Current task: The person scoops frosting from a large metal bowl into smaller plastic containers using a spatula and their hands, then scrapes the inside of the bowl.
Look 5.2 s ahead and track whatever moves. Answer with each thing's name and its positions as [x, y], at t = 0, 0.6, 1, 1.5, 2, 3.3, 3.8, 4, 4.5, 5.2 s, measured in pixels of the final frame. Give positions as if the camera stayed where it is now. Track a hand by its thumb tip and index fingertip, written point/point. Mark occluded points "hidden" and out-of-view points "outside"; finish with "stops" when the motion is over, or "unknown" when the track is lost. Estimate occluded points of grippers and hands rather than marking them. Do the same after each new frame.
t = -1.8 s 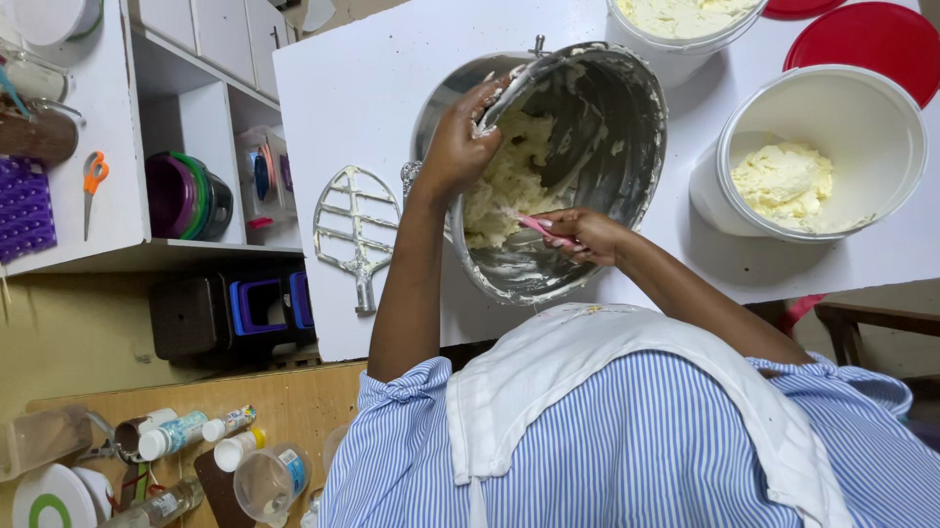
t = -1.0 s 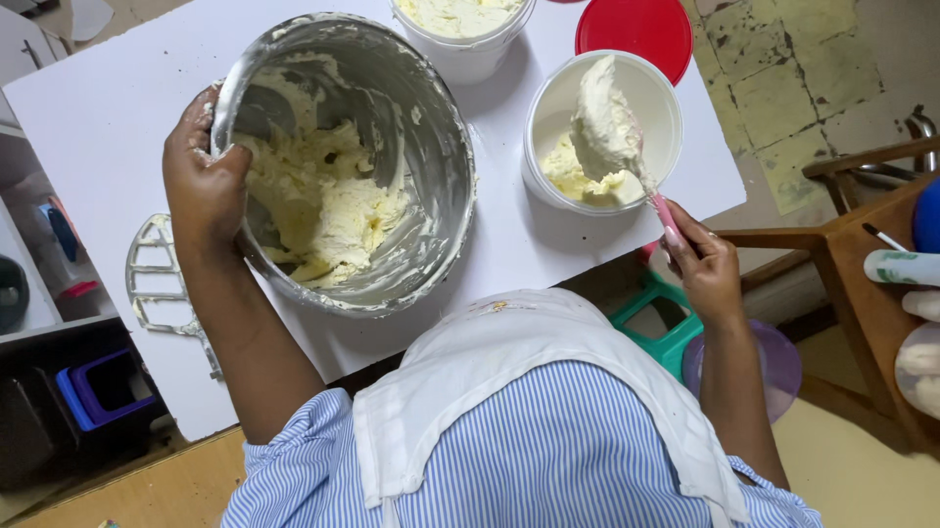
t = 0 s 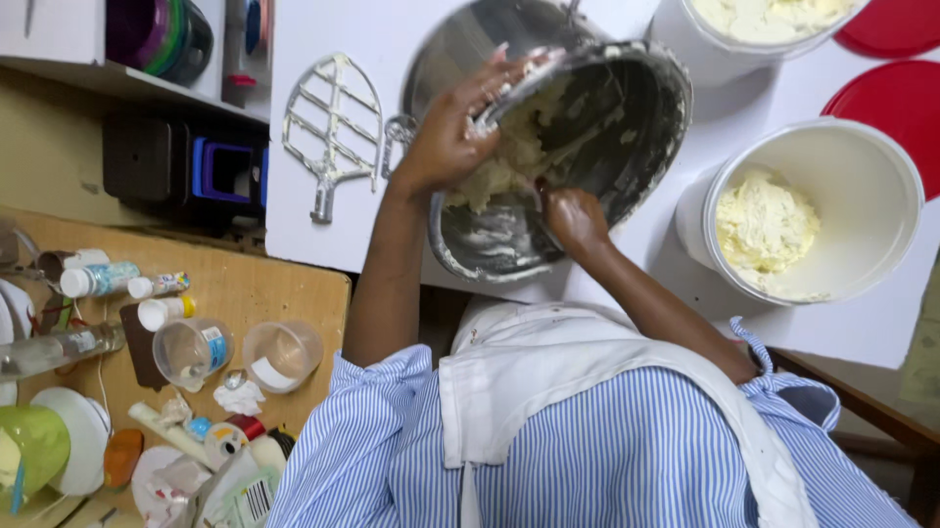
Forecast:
large metal mixing bowl: [546, 144] [503, 160] [504, 140] [515, 135] [518, 150] [502, 131] [514, 136] [516, 145] stops
pink-handled spatula: [535, 182] [490, 213] [624, 233] [798, 269] [581, 178] [742, 234] [719, 224] [572, 191] [517, 214] [545, 210]
left hand: [508, 125]/[523, 64] [450, 136]/[482, 91] [444, 85]/[476, 25] [452, 94]/[490, 33] [477, 106]/[499, 40] [468, 98]/[495, 41] [473, 86]/[489, 28] [491, 105]/[510, 40] [492, 132]/[519, 74] [497, 96]/[522, 32]
right hand: [543, 193]/[538, 185] [508, 220]/[502, 232] [641, 278]/[640, 252] [776, 319]/[798, 305] [626, 237]/[608, 199] [713, 290]/[742, 265] [713, 275]/[728, 251] [613, 236]/[594, 204] [524, 218]/[521, 212] [570, 240]/[561, 220]

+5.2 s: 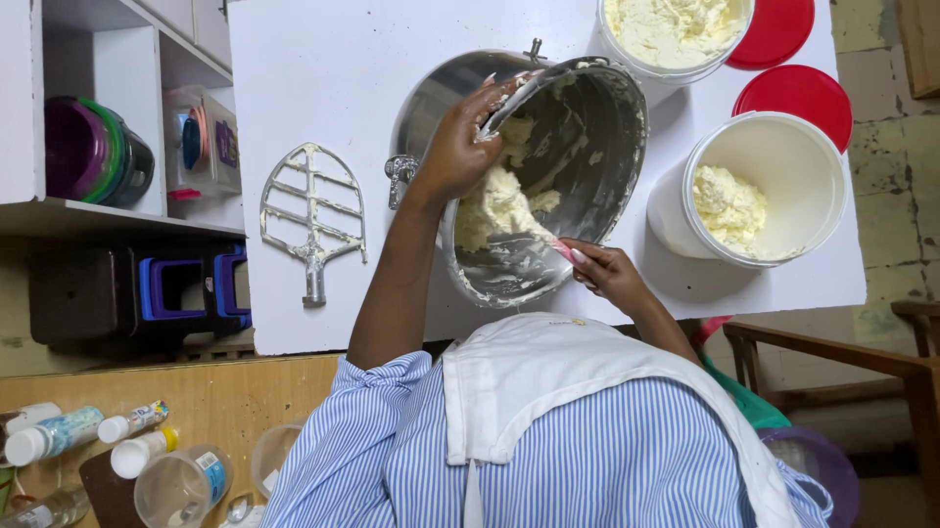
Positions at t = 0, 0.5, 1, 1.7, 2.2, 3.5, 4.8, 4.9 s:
large metal mixing bowl: [526, 176] [524, 156] [533, 171] [530, 175] [515, 150] [527, 170] [516, 160] [520, 166]
pink-handled spatula: [543, 236] [778, 224] [547, 205] [504, 244] [762, 220] [511, 246] [669, 195] [584, 186]
left hand: [499, 138]/[511, 83] [480, 119]/[482, 68] [505, 139]/[522, 84] [493, 152]/[507, 98] [456, 115]/[460, 64] [484, 145]/[493, 89] [462, 126]/[468, 70] [461, 131]/[469, 79]
right hand: [575, 256]/[559, 242] [790, 281]/[805, 254] [590, 226]/[572, 206] [510, 246]/[498, 239] [747, 271]/[772, 247] [535, 259]/[523, 243] [685, 244]/[684, 222] [626, 231]/[615, 199]

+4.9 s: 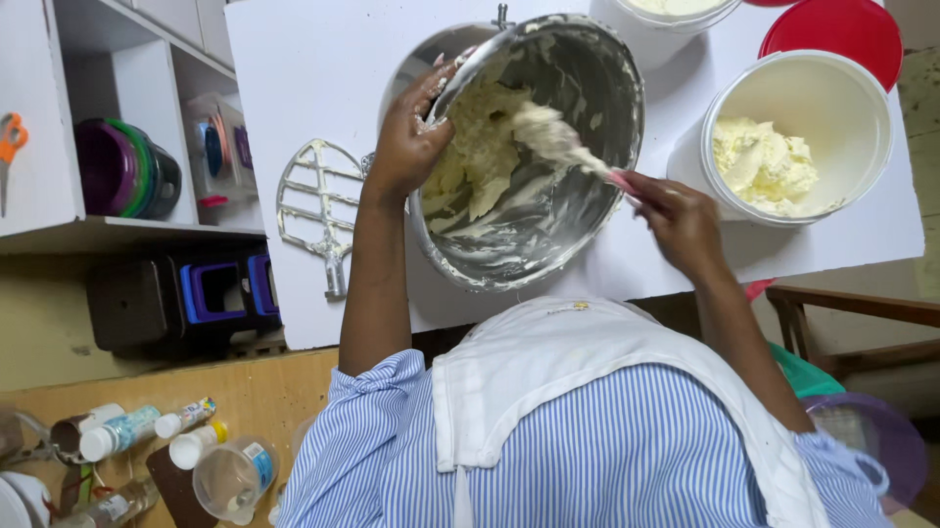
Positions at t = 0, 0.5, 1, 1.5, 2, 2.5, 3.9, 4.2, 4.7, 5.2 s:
large metal mixing bowl: [517, 151] [523, 172] [520, 159] [515, 141] [525, 135] [536, 163] [521, 132] [517, 145] [524, 162] [518, 156]
pink-handled spatula: [590, 163] [496, 121] [485, 201] [649, 172] [811, 181] [535, 159] [801, 191] [670, 174] [537, 193] [510, 227]
left hand: [453, 122]/[455, 66] [458, 152]/[477, 95] [454, 136]/[458, 81] [454, 108]/[449, 56] [471, 104]/[467, 46] [486, 145]/[503, 86] [463, 115]/[442, 63] [474, 121]/[471, 61] [494, 161]/[505, 108] [475, 139]/[476, 80]
right hand: [638, 206]/[624, 173] [493, 125]/[480, 115] [497, 211]/[476, 197] [669, 221]/[669, 190] [795, 221]/[810, 196] [567, 165]/[532, 146] [808, 231]/[820, 213] [695, 218]/[696, 189] [537, 198]/[530, 190] [532, 231]/[512, 225]

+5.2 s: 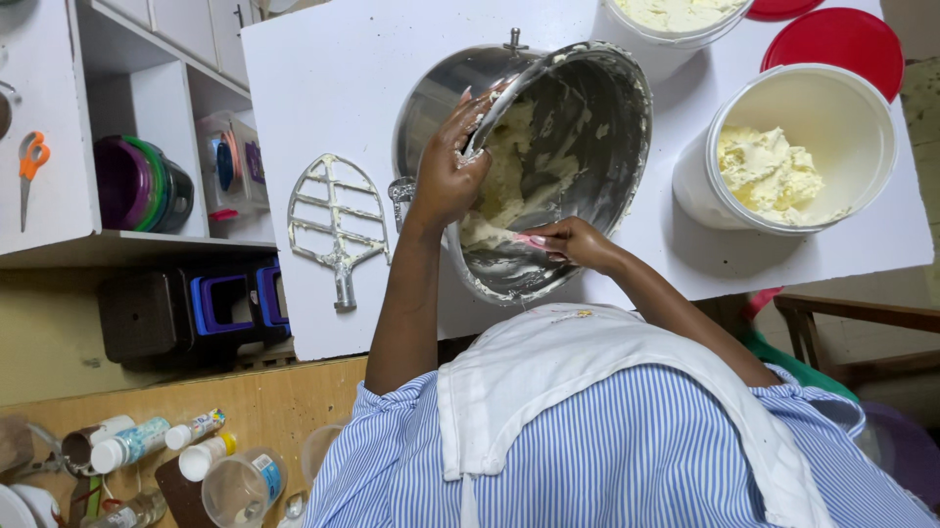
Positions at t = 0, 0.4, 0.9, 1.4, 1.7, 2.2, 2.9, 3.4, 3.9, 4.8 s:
large metal mixing bowl: [529, 170] [524, 155] [524, 154] [533, 170] [529, 171] [532, 169] [518, 138] [525, 163] [523, 171] [516, 139]
pink-handled spatula: [520, 239] [693, 190] [787, 189] [582, 148] [547, 189] [514, 234] [814, 193] [591, 135] [518, 217] [825, 178]
left hand: [488, 154]/[488, 98] [477, 135]/[473, 81] [477, 131]/[478, 75] [501, 167]/[510, 111] [494, 170]/[498, 116] [489, 150]/[482, 99] [456, 121]/[439, 72] [486, 148]/[484, 94] [477, 163]/[472, 113] [460, 145]/[457, 92]
right hand: [541, 243]/[521, 237] [708, 244]/[719, 213] [794, 228]/[803, 206] [598, 153]/[599, 172] [567, 196]/[544, 184] [541, 239]/[522, 228] [827, 228]/[837, 209] [631, 158]/[604, 140] [538, 219]/[520, 211] [830, 239]/[845, 204]

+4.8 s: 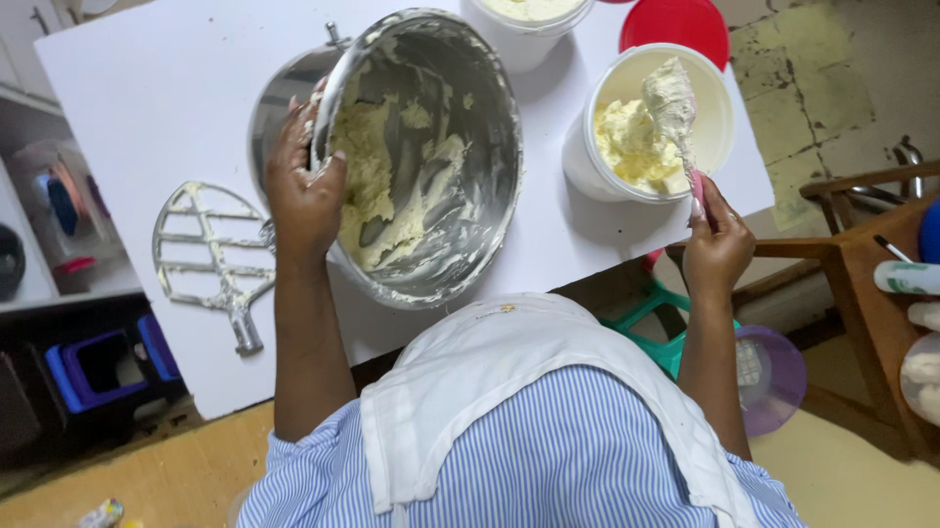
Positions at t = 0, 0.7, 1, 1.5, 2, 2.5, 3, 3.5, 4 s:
large metal mixing bowl: [399, 157] [410, 185] [408, 191] [392, 172] [388, 154] [387, 149] [387, 171] [412, 206] [406, 208]
pink-handled spatula: [686, 155] [449, 224] [420, 258] [527, 197] [666, 187] [703, 172] [694, 234] [537, 213] [403, 195]
left hand: [339, 171]/[323, 115] [370, 196]/[355, 139] [361, 207]/[357, 154] [320, 187]/[292, 142] [308, 176]/[261, 137] [308, 170]/[257, 141] [289, 174]/[252, 139] [329, 201]/[331, 142] [323, 217]/[334, 167]
right hand: [698, 209]/[704, 177] [469, 230]/[466, 221] [448, 262]/[424, 253] [560, 230]/[556, 203] [707, 235]/[688, 200] [720, 221]/[714, 206] [728, 274]/[717, 268] [400, 130]/[381, 115] [401, 190]/[398, 185]

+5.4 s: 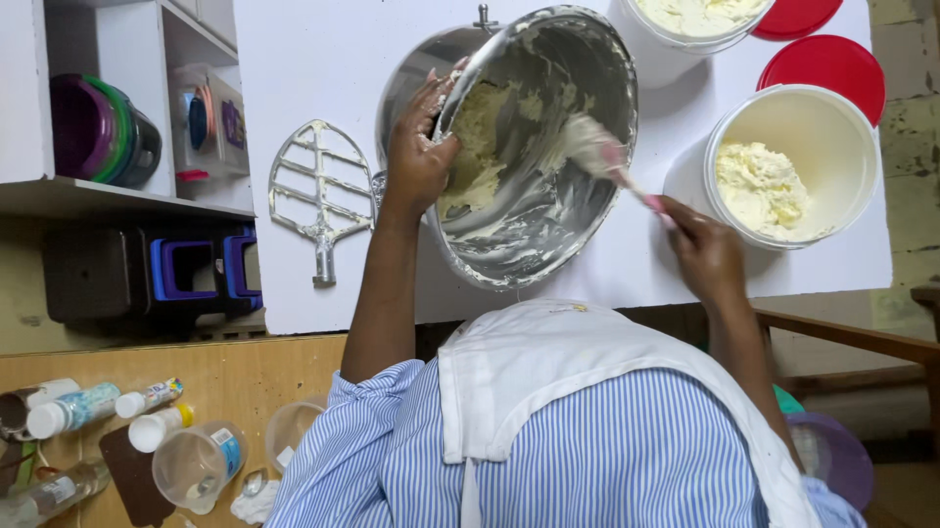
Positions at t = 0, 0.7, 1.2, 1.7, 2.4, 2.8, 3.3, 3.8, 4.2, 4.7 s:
large metal mixing bowl: [517, 147] [509, 168] [507, 156] [505, 130] [510, 150] [514, 157] [486, 169] [485, 153] [498, 138] [516, 162]
pink-handled spatula: [626, 180] [486, 198] [510, 200] [789, 214] [722, 231] [582, 151] [473, 223] [600, 194] [803, 223] [617, 124]
left hand: [455, 137]/[443, 81] [430, 182]/[436, 128] [420, 160]/[422, 105] [426, 130]/[412, 73] [454, 141]/[442, 88] [469, 184]/[481, 121] [430, 203]/[424, 160] [421, 164]/[400, 119] [441, 147]/[421, 100] [474, 183]/[480, 129]
right hand: [668, 226]/[663, 198] [497, 201]/[491, 198] [552, 217]/[540, 204] [800, 302]/[809, 250] [736, 270]/[739, 251] [616, 189]/[596, 154] [488, 233]/[469, 218] [628, 244]/[627, 214] [802, 283]/[817, 249] [655, 160]/[626, 121]

